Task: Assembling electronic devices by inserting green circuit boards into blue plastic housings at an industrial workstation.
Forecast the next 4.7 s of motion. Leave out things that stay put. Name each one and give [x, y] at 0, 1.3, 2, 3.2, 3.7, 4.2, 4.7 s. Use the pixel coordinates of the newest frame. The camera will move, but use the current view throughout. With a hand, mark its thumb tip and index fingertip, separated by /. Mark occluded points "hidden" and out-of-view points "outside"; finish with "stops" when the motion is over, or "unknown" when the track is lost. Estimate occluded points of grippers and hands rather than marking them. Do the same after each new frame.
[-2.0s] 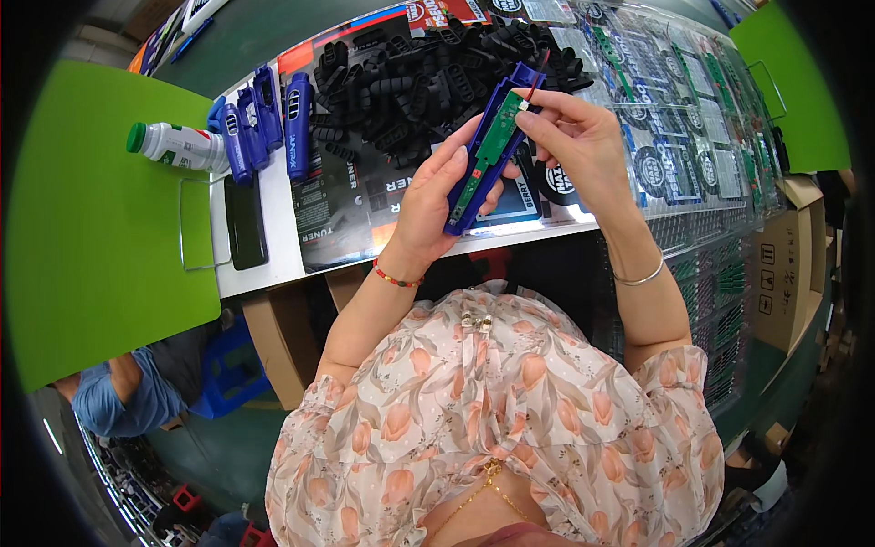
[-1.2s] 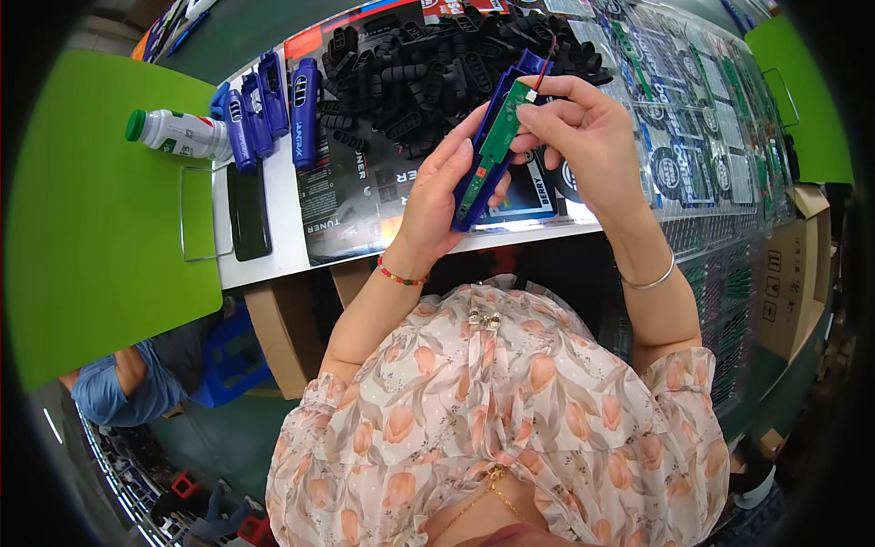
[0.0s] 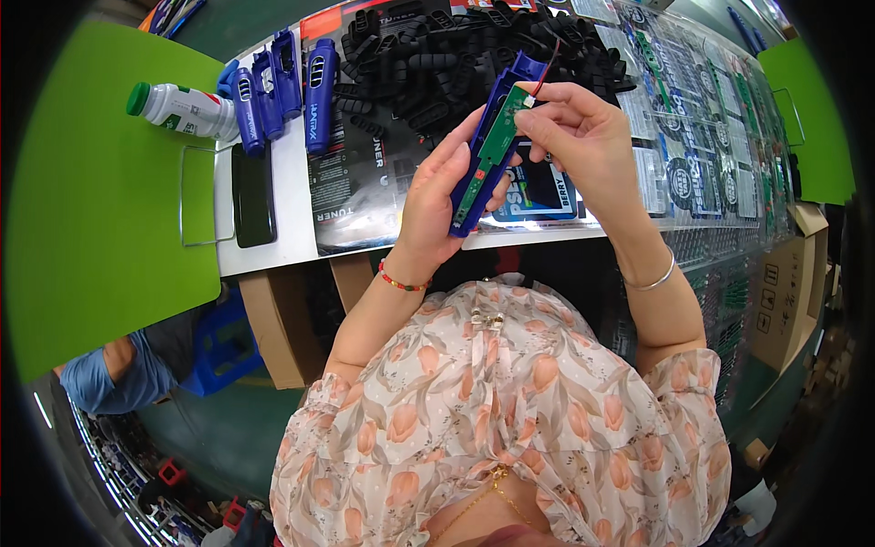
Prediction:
blue plastic housing: [492, 145] outside outside stops
green circuit board: [494, 149] outside outside stops
blue plastic housing: hidden outside outside [485, 124] [501, 126] [499, 103] [480, 95]
black rubber button pad: hidden hidden [482, 144] [497, 96] [519, 103] [508, 82] [486, 73]
left hand: [462, 142]/[486, 107] outside outside [457, 122]/[475, 90] [476, 123]/[488, 95] [474, 99]/[490, 74] [450, 99]/[467, 69]
right hand: [523, 119]/[517, 92] [483, 94]/[486, 68] [507, 144]/[514, 132] [501, 94]/[513, 77] [513, 111]/[528, 103] [654, 38]/[654, 38] [546, 73]/[559, 32]

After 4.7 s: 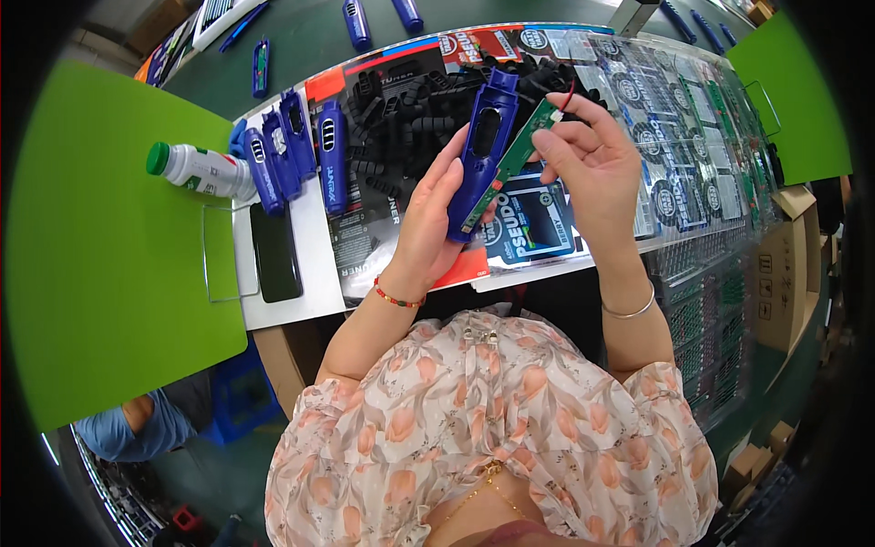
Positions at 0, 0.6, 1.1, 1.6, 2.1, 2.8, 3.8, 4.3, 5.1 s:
blue plastic housing: [481, 153] [474, 162] [470, 168] [457, 171] [455, 169] [445, 172] [435, 181] [443, 185] [400, 55]
black rubber button pad: [485, 133] [479, 142] hidden hidden hidden hidden [447, 157] hidden hidden
green circuit board: [514, 160] [486, 170] [473, 167] [461, 172] [461, 166] [452, 172] [453, 186] [448, 187] [402, 41]
left hand: [457, 161]/[468, 129] [452, 167]/[466, 135] [449, 171]/[461, 139] [435, 173]/[451, 141] [433, 170]/[449, 139] [426, 172]/[442, 143] [422, 183]/[438, 148] [431, 186]/[443, 149] [412, 85]/[407, 54]
right hand: [539, 135]/[547, 94] [505, 144]/[505, 114] [492, 141]/[492, 116] [489, 141]/[484, 118] [488, 138]/[489, 117] [473, 143]/[476, 126] [472, 153]/[476, 137] [466, 158]/[472, 139] [511, 152]/[531, 96]

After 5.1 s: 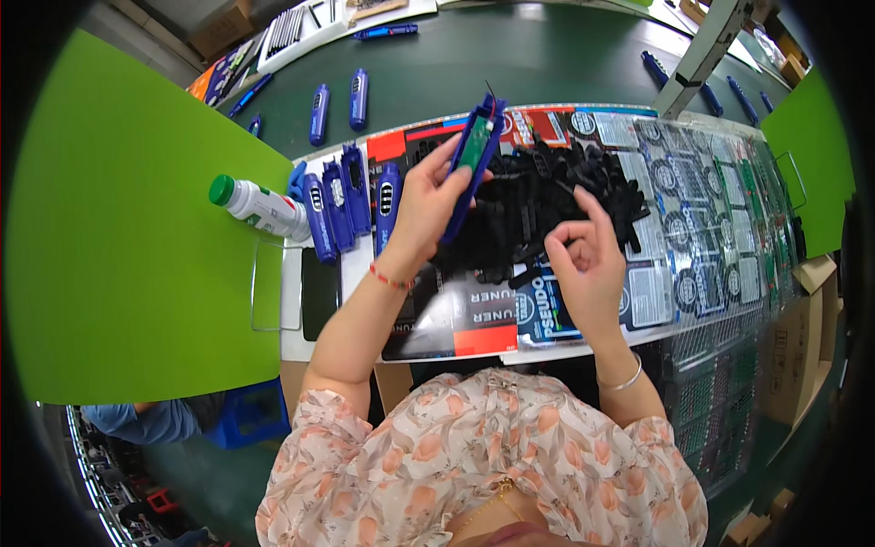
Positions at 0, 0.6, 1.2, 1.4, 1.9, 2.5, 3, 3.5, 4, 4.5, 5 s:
blue plastic housing: [470, 164] [440, 55] [425, 81] stops
green circuit board: [473, 150] [445, 34] [427, 113] stops
blue plastic housing: [319, 114] [319, 114] [315, 100] [325, 96] [424, 220] [406, 240] [533, 300] [578, 303] [583, 306] [612, 311] [610, 311]
blue plastic housing: [358, 98] [358, 98] [340, 99] [348, 93] [468, 253] [466, 312] stops
left hand: [471, 168]/[468, 133] [430, 66]/[417, 67] [341, 113]/[322, 117] [345, 108]/[325, 113] [421, 272]/[403, 252] [386, 260]/[370, 233] [483, 295]/[482, 248] [539, 282]/[567, 272] [553, 290]/[562, 258] [562, 287]/[571, 253] [562, 290]/[571, 255]
right hand: [552, 245]/[577, 193] [560, 284]/[561, 268] [556, 280]/[557, 268] [553, 278]/[554, 266] [625, 234]/[629, 223] [620, 207]/[625, 211] [630, 214]/[636, 193] [593, 275]/[599, 254] [582, 278]/[594, 260] [587, 280]/[615, 227] [597, 274]/[621, 225]

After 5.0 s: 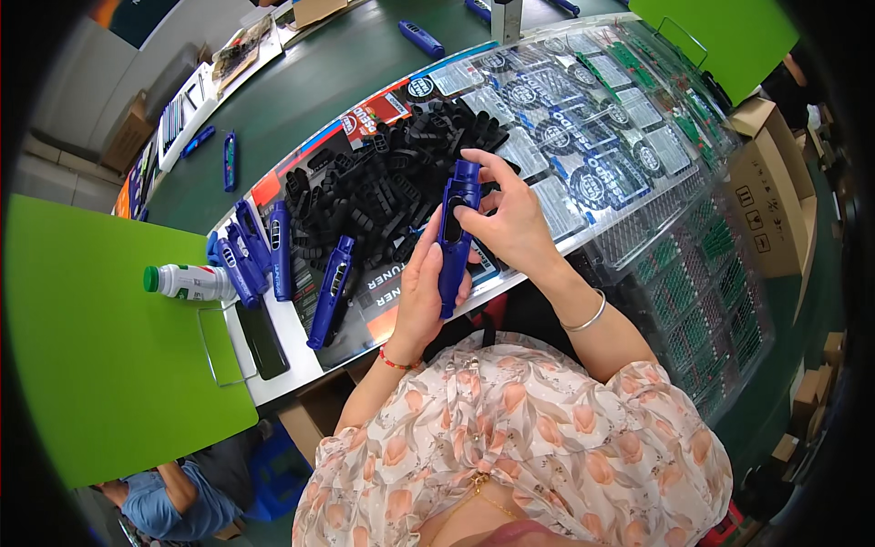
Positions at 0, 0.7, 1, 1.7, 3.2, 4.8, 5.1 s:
blue plastic housing: [457, 238] [305, 265] [329, 255] [453, 211] [282, 122] [289, 108] [289, 108]
black rubber button pad: [455, 219] [358, 231] [326, 236] [459, 192] hidden hidden hidden
green circuit board: hidden hidden [680, 114] [458, 213] [279, 110] [289, 104] [289, 104]
blue plastic housing: [421, 38] [421, 38] [421, 38] [421, 38] [421, 38] [504, 159] [545, 173]
black rubber button pad: hidden hidden hidden hidden hidden [509, 141] [539, 158]
left hand: [434, 242]/[438, 208] [295, 276]/[295, 251] [317, 263]/[320, 236] [437, 216]/[449, 186] [285, 117]/[279, 102] [479, 172]/[485, 146] [508, 191]/[513, 161]
right hand: [462, 213]/[469, 157] [670, 106]/[667, 100] [681, 125]/[681, 115] [490, 193]/[480, 167] [494, 144]/[492, 133] [514, 140]/[519, 122] [542, 158]/[563, 103]

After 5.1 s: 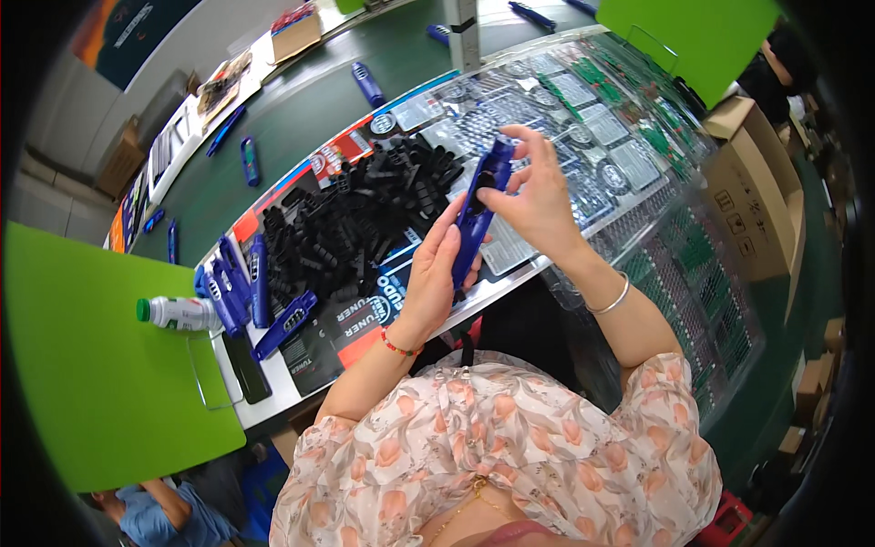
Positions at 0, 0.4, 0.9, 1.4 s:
right hand: [486, 191]/[504, 134] [631, 114]/[628, 112] [665, 94]/[666, 91] [511, 193]/[506, 162]

